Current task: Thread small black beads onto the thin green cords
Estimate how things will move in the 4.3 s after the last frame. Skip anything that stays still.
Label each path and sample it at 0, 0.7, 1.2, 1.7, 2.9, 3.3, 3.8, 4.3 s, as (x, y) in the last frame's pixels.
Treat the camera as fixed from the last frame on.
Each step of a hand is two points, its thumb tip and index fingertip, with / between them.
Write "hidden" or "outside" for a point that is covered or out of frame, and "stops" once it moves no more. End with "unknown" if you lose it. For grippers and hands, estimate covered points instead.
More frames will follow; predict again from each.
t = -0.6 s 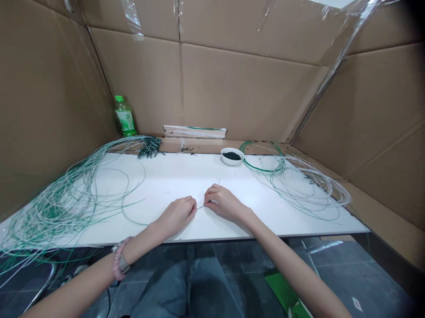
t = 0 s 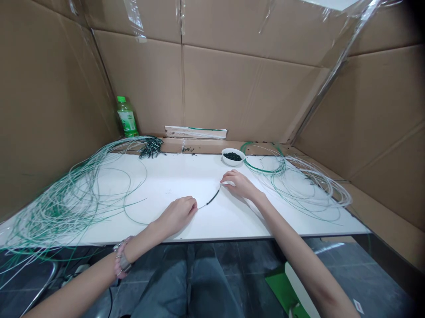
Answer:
left hand: (195, 206)/(195, 214) (195, 205)/(195, 212) (197, 206)/(196, 212) (196, 204)/(196, 211) (197, 204)/(197, 210) (196, 204)/(196, 210) (197, 205)/(198, 211) (215, 178)/(214, 181)
right hand: (222, 185)/(222, 182) (220, 187)/(220, 184) (222, 187)/(221, 184) (221, 186)/(219, 182) (206, 200)/(208, 201) (221, 180)/(222, 177) (215, 179)/(216, 178) (213, 174)/(212, 175)

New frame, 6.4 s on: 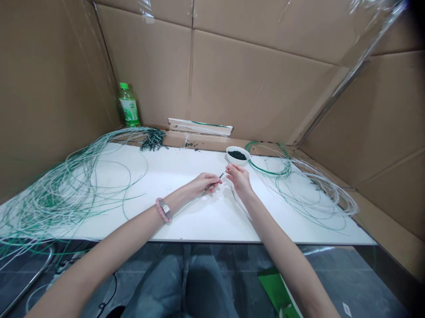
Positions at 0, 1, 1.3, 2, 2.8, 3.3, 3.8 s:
thin green cord with black beads: (211, 185) (204, 194) (201, 193) (209, 194) (210, 198) stops
left hand: (221, 179)/(221, 184) (221, 181)/(218, 188) (213, 186)/(210, 193) (223, 181)/(221, 187) (222, 174)/(224, 180) stops

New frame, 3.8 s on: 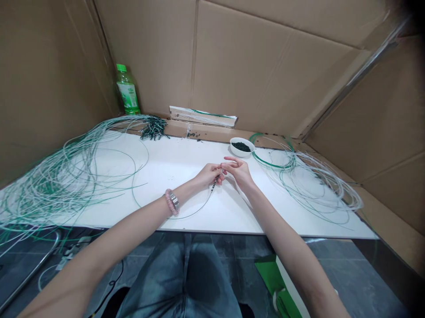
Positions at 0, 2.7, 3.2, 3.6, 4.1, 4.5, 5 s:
thin green cord with black beads: (212, 191) (140, 206) (115, 115) (115, 102) (116, 118) hidden hidden
right hand: (226, 158)/(223, 159) (257, 140)/(263, 143) unknown

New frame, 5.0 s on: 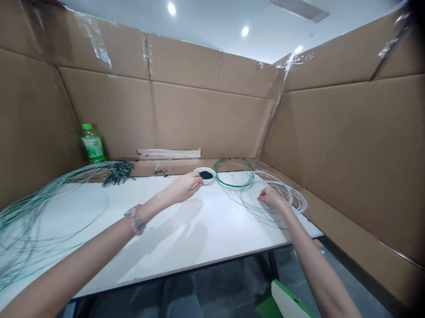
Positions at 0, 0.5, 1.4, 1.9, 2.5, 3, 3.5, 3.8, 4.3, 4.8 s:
thin green and white cord pair: hidden hidden hidden (250, 171) (254, 156) (314, 92) outside (168, 59) (122, 115) (122, 109)
left hand: (201, 185)/(201, 187) (232, 184)/(230, 179) unknown
right hand: (257, 197)/(259, 195) (257, 192)/(259, 192) (258, 184)/(257, 185) (251, 171)/(249, 171) (246, 152)/(245, 152) (320, 31)/(315, 39) outside (175, 65)/(189, 60) (137, 114)/(148, 113) (139, 107)/(151, 102)

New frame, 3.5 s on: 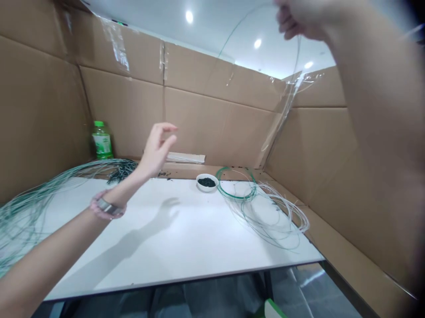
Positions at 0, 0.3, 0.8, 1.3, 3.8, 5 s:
thin green and white cord pair: (286, 11) (188, 75) (138, 123) (139, 118) (143, 202) (165, 179)
left hand: (174, 137)/(176, 130) (141, 87)/(149, 85) (123, 154)/(119, 162) (115, 165)/(102, 173) (103, 188)/(115, 199) (105, 193)/(87, 207)
right hand: outside/(273, 18) (193, 80)/(208, 78) (151, 122)/(163, 123) (154, 115)/(166, 113) (176, 190)/(168, 193) (215, 149)/(208, 149)

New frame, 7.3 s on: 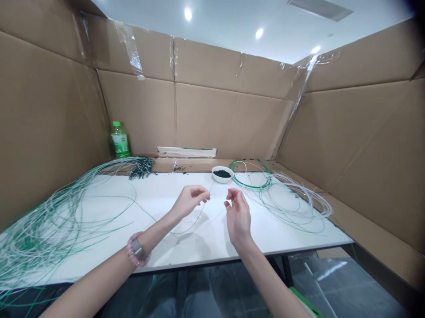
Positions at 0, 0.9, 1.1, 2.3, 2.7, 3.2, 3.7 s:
thin green and white cord pair: (197, 219) (189, 226) (190, 227) (172, 211) (172, 214) (172, 216) (170, 218)
left hand: (212, 194)/(210, 199) (216, 188)/(212, 194) (216, 194)/(213, 200) (187, 182)/(183, 190) (184, 186)/(184, 194) (184, 186)/(186, 192) (183, 186)/(187, 190)
right hand: (237, 192)/(230, 192) (225, 190)/(213, 189) (222, 187)/(212, 188) (220, 167)/(220, 167) (216, 176)/(217, 174) (218, 176)/(220, 174) (205, 182)/(206, 181)

